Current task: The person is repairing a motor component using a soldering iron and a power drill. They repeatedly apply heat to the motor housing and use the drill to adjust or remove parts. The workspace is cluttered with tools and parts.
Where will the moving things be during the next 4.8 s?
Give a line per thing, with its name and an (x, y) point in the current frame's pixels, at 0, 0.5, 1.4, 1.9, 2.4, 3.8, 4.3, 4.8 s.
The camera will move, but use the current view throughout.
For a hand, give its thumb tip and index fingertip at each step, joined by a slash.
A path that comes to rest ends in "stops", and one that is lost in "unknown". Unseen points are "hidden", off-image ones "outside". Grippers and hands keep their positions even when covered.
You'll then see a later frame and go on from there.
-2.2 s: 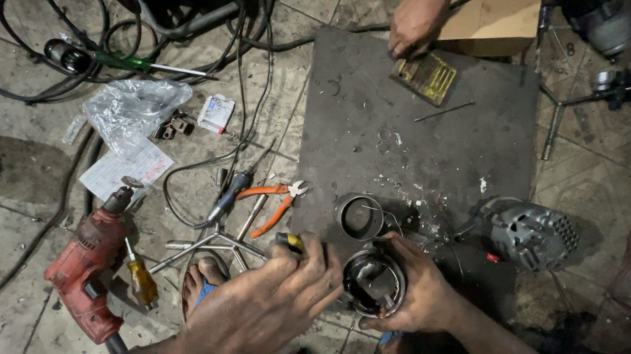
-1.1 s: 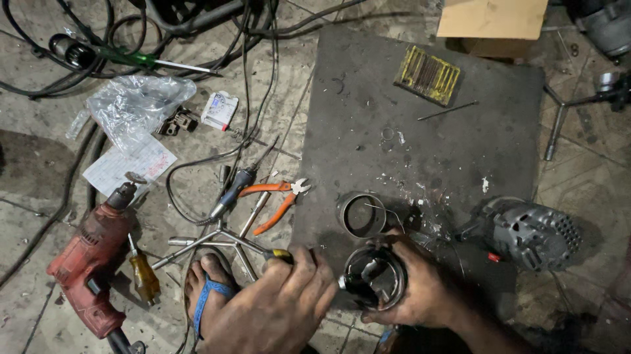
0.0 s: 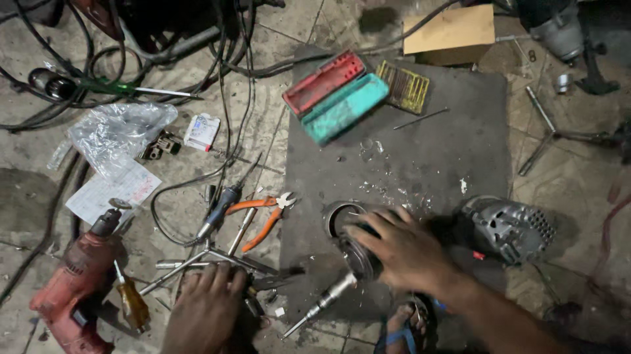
cylindrical motor housing: (365, 251) (343, 239) (341, 244) (344, 226) (344, 226) (344, 226) (345, 228) (339, 232)
yellow and black needle-nose pliers: (254, 284) (259, 293) hidden hidden hidden (249, 297) (249, 297) (255, 304)
blue-handled soldering iron: (229, 198) (229, 198) (229, 198) (229, 198) (229, 198) (207, 203) (192, 245) (206, 216)
solder wire: (372, 220) (372, 220) (372, 220) (372, 220) hidden (402, 269) (359, 289) (359, 289)
left hand: (231, 296)/(239, 267) (257, 311)/(252, 287) (255, 299)/(252, 275) unknown
right hand: (368, 272)/(348, 226) (361, 241)/(318, 230) (367, 262)/(321, 227) (382, 284)/(366, 254) (387, 314)/(391, 274) (404, 272)/(417, 257) (367, 249)/(327, 233) (344, 258)/(336, 210)

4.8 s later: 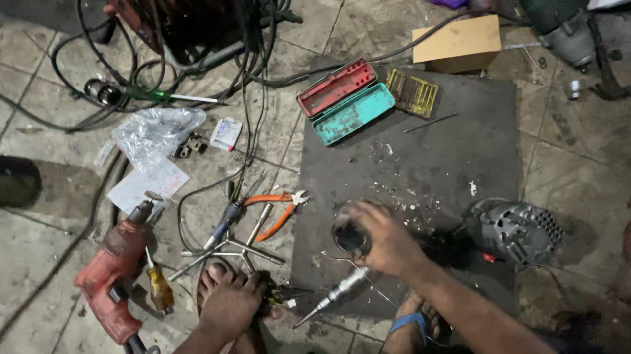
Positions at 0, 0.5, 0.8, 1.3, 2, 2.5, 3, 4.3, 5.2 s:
cylindrical motor housing: (352, 232) (371, 243) (368, 243) (366, 238) (364, 238) (347, 224) (350, 227) stops
yellow and black needle-nose pliers: (273, 297) (278, 295) (288, 282) (315, 284) (310, 275) (284, 272) (278, 275) stops
blue-handled soldering iron: (232, 213) (232, 213) (232, 213) (232, 213) (232, 213) (232, 213) (232, 213) (232, 213) (220, 237)
left hand: (253, 299)/(261, 279) (267, 314)/(269, 296) (289, 301)/(280, 268) (308, 301)/(299, 279) (305, 293)/(296, 268) (268, 293)/(270, 271) (249, 251)/(242, 236) (235, 297)/(220, 262) (216, 252)/(208, 242)
right hand: (356, 255)/(348, 209) (353, 265)/(381, 225) (349, 267)/(371, 225) (350, 264)/(380, 223) (354, 262)/(370, 212) (362, 237)/(329, 225) (370, 252)/(331, 226) (360, 250)/(335, 219) (368, 246)/(335, 219)

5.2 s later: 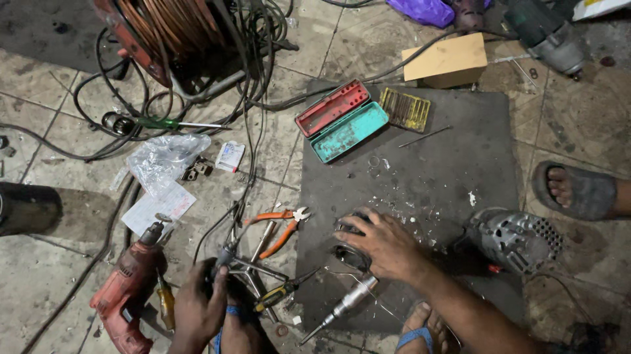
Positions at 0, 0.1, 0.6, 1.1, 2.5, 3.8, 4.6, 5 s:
blue-handled soldering iron: (227, 256) (228, 258) (240, 271) (245, 288) (269, 297) (287, 291) (291, 290) (295, 290)
solder wire: (369, 292) (369, 292) (369, 292) (369, 292) (369, 292) (366, 288) (359, 290) (355, 287)
left hand: (223, 270)/(215, 260) (221, 272)/(215, 261) (236, 288)/(227, 272) (237, 306)/(233, 285) (256, 315)/(249, 291) (277, 322)/(272, 295) (281, 324)/(277, 286) (279, 335)/(279, 288)
right hand: (371, 260)/(337, 234) (360, 263)/(338, 233) (373, 253)/(337, 224) (373, 272)/(339, 232) (376, 279)/(398, 224) (369, 291)/(376, 312) (356, 301)/(349, 300) (360, 298)/(351, 289)

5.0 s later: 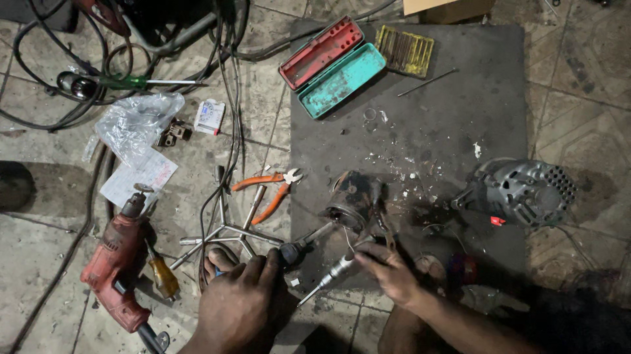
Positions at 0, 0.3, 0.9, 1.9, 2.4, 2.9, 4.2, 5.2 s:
blue-handled soldering iron: (290, 253) (289, 252) (290, 252) (289, 252) (283, 256) (281, 258) (238, 187) (233, 179)
solder wire: (352, 247) (349, 245) (347, 241) (346, 247) (346, 250) (347, 250) (363, 266) (363, 267)
left hand: (276, 298)/(272, 251) (271, 290)/(272, 251) (280, 280)/(273, 256) (281, 281)/(272, 254) (275, 283)/(267, 254) (274, 282)/(264, 258) (242, 199)/(228, 182) (275, 263)/(260, 230)
right hand: (358, 257)/(349, 248) (354, 251)/(346, 243) (351, 245)/(348, 252) (351, 254)/(351, 262) (352, 256)/(352, 260) (352, 257)/(348, 260) (380, 280)/(394, 263) (382, 210)/(331, 197)

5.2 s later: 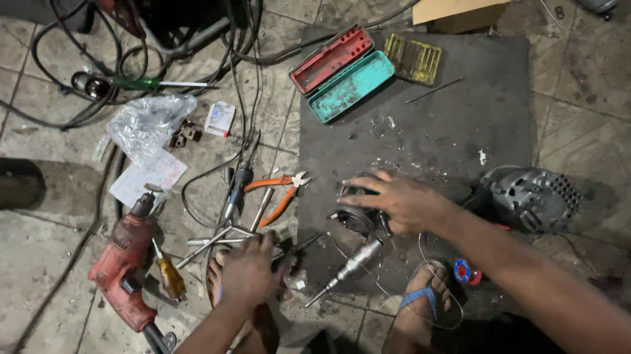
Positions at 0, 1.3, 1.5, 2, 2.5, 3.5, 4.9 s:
blue-handled soldering iron: (242, 181) (279, 266) (290, 260) (291, 260) (294, 258) (294, 260) (257, 271)
solder wire: (370, 270) (376, 261) (370, 252) (362, 253) (360, 256) (360, 256) (390, 242)
left hand: (282, 265)/(267, 233) (265, 289)/(261, 260) (281, 281)/(273, 257) (285, 285)/(276, 255) (287, 282)/(279, 253) (287, 285)/(281, 256) (247, 291)/(236, 262)
right hand: (389, 215)/(339, 201) (382, 270)/(374, 274) (381, 262)/(383, 274) (374, 267)/(383, 280) (369, 265)/(372, 278) (368, 266)/(369, 274) (402, 255)/(402, 252)

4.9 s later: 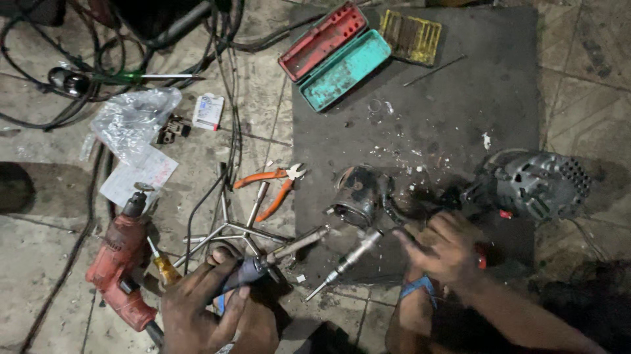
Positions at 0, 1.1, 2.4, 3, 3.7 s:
yellow and black needle-nose pliers: (284, 254) (284, 254) (335, 297) (374, 270) (377, 274)
blue-handled soldering iron: (252, 268) (244, 248) (303, 276) (284, 288) (288, 285)
solder wire: (390, 231) (427, 224) stops
left hand: (243, 289)/(231, 260) (259, 247)/(246, 245) (318, 287)/(317, 286) (294, 300)/(291, 273) (290, 297)/(288, 269)
right hand: (403, 244)/(403, 242) (335, 327)/(327, 291) (331, 284)/(306, 267) (372, 289)/(368, 256) (370, 281)/(373, 261)

